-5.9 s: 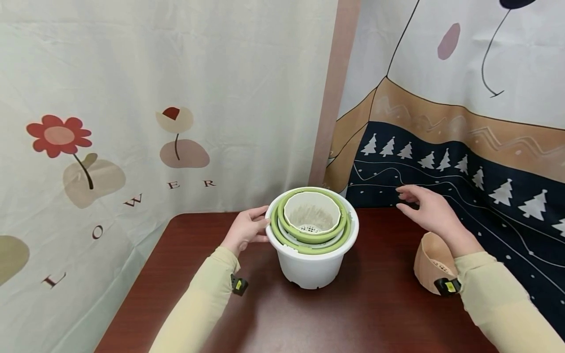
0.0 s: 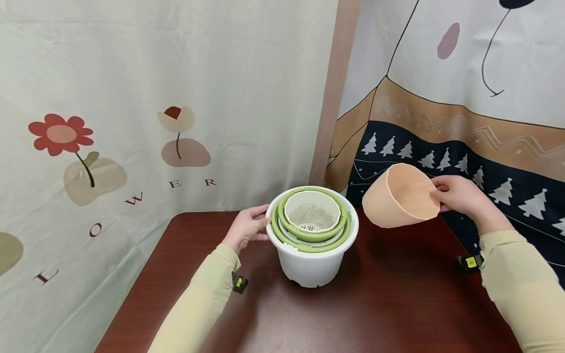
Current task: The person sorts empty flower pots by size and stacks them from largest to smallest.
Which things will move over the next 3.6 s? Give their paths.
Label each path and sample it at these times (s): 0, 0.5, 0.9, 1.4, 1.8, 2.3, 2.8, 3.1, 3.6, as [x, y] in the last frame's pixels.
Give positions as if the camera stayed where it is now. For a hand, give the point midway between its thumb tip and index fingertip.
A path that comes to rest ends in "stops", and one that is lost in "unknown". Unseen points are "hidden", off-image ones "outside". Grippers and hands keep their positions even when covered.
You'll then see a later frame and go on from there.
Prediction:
peach plastic flower pot: [401, 197] [390, 184] [376, 179] [357, 176] [344, 178] [330, 189] [321, 197] [318, 201] [315, 205]
right hand: [422, 190] [410, 176] [396, 171] [376, 166] [362, 167] [346, 176] [336, 182] [332, 187] [330, 191]

